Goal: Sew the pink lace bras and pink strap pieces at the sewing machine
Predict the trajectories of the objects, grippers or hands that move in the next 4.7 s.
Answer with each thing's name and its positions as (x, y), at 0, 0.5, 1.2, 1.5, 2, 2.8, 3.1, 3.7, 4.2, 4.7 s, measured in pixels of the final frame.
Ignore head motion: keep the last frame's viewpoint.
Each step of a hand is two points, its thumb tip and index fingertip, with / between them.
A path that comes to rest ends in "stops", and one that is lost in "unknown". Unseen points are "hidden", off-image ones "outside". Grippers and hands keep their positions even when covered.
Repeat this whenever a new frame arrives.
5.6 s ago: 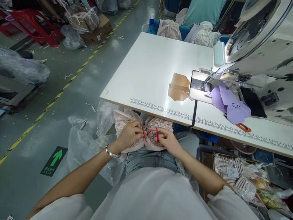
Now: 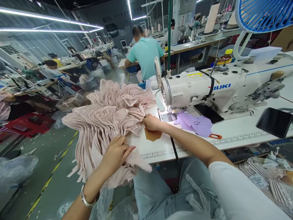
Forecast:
stack of pink lace bra pieces: (105, 137) (106, 131) (105, 131) (106, 134) (108, 132) (133, 128) stops
purple paper ticket with QR code: (194, 123) (194, 123) (194, 123) (194, 123) (194, 123) (192, 122) (188, 122) (197, 143) (191, 143) (186, 137)
left hand: (134, 146)/(127, 154) (122, 146)/(112, 156) (131, 146)/(133, 147) (137, 147)/(139, 148) (136, 150)/(140, 149) (167, 181)/(167, 174) (205, 175)/(206, 181) (196, 153)/(184, 131) (179, 137)/(188, 135) (186, 149)/(188, 139)
right hand: (145, 126)/(142, 127) (128, 98)/(125, 91) (139, 118)/(135, 126) (131, 111)/(126, 106) (134, 118)/(132, 106) (201, 127)/(201, 122) (197, 121)/(194, 116) (210, 142)/(206, 139) (207, 146)/(200, 143) (208, 145)/(201, 138)

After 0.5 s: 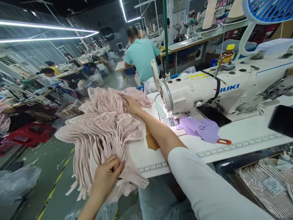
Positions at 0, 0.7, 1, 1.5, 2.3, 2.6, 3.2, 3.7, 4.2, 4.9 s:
stack of pink lace bra pieces: (102, 147) (94, 154) (95, 157) (96, 156) (131, 148) stops
stack of pink lace bra pieces: (114, 101) (119, 97) stops
purple paper ticket with QR code: (200, 128) (200, 128) (200, 128) (200, 128) (197, 127) (192, 126) (207, 153) (201, 154) (193, 144) (200, 143)
left hand: (121, 160)/(111, 173) (132, 159)/(133, 160) (138, 160)/(140, 160) (137, 164)/(142, 163) (175, 205)/(174, 193) (219, 193)/(221, 198) (207, 168)/(190, 138) (185, 147)/(194, 144) (193, 156)/(194, 145) (210, 153)/(217, 142)
right hand: (126, 104)/(122, 96) (139, 126)/(135, 134) (130, 118)/(124, 114) (133, 126)/(130, 113) (208, 133)/(207, 126) (202, 126)/(198, 119) (221, 152)/(216, 149) (218, 157)/(210, 154) (217, 153)/(208, 144) (213, 124)/(222, 114)

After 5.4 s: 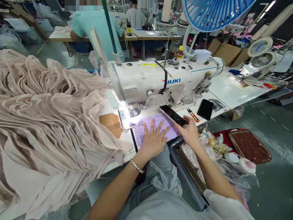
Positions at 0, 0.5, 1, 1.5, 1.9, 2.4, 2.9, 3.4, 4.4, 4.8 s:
black smartphone in clear case: (174, 116) (163, 134) (146, 150) (148, 151) (147, 151) (145, 150) (148, 151) (142, 157) (143, 155) (144, 153)
left hand: (165, 137)/(169, 127) (158, 143)/(164, 134) (134, 146)/(153, 142) (137, 148)/(154, 144) (142, 151)/(152, 142) (146, 152)/(150, 141) (135, 151)/(148, 141) (126, 156)/(151, 147) (127, 154)/(151, 147) (131, 152)/(149, 144)
right hand: (174, 123)/(181, 116) (167, 149)/(179, 134) (160, 169)/(165, 146) (157, 160)/(164, 142) (159, 162)/(162, 145) (160, 161)/(161, 145) (155, 172)/(148, 140) (166, 170)/(159, 143) (164, 170)/(158, 143) (165, 170)/(155, 145)

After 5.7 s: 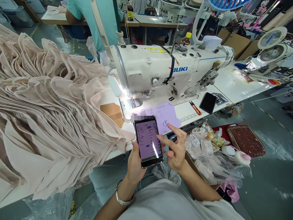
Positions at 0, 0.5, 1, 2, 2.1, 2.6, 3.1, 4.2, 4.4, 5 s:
left hand: (134, 139)/(148, 131) (135, 139)/(150, 130) (136, 139)/(151, 132) (140, 141)/(149, 131) (139, 141)/(149, 131) (139, 140)/(153, 134) (139, 139)/(152, 132) (138, 139)/(149, 133) (138, 140)/(150, 134) (143, 140)/(151, 132)
right hand: (171, 155)/(156, 136) (170, 179)/(152, 158) (171, 164)/(154, 142) (160, 166)/(148, 137) (161, 165)/(149, 136) (169, 152)/(160, 128) (170, 151)/(160, 128) (157, 151)/(161, 131) (159, 152)/(159, 131) (161, 157)/(162, 130)

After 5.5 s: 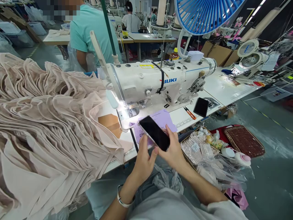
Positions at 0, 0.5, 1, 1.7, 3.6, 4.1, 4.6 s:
purple paper ticket with QR code: (158, 122) (154, 133) (163, 133) (168, 146) outside outside hidden
black smartphone in clear case: (155, 133) (164, 106) stops
left hand: (157, 147)/(150, 131) (153, 157)/(153, 143) (153, 153)/(155, 142) (147, 158)/(154, 153) outside outside outside
right hand: (157, 144)/(166, 123) (162, 113)/(170, 104) (172, 105)/(171, 104) (178, 106)/(175, 107) unknown

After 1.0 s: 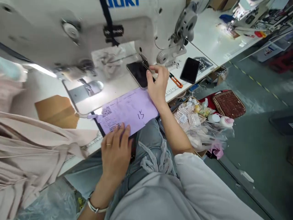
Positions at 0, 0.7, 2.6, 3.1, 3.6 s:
purple paper ticket with QR code: (127, 113) (134, 132) outside outside outside
left hand: (129, 137)/(128, 124) (119, 145)/(128, 138) outside outside outside
right hand: (148, 69)/(148, 68) (158, 71)/(155, 74) unknown

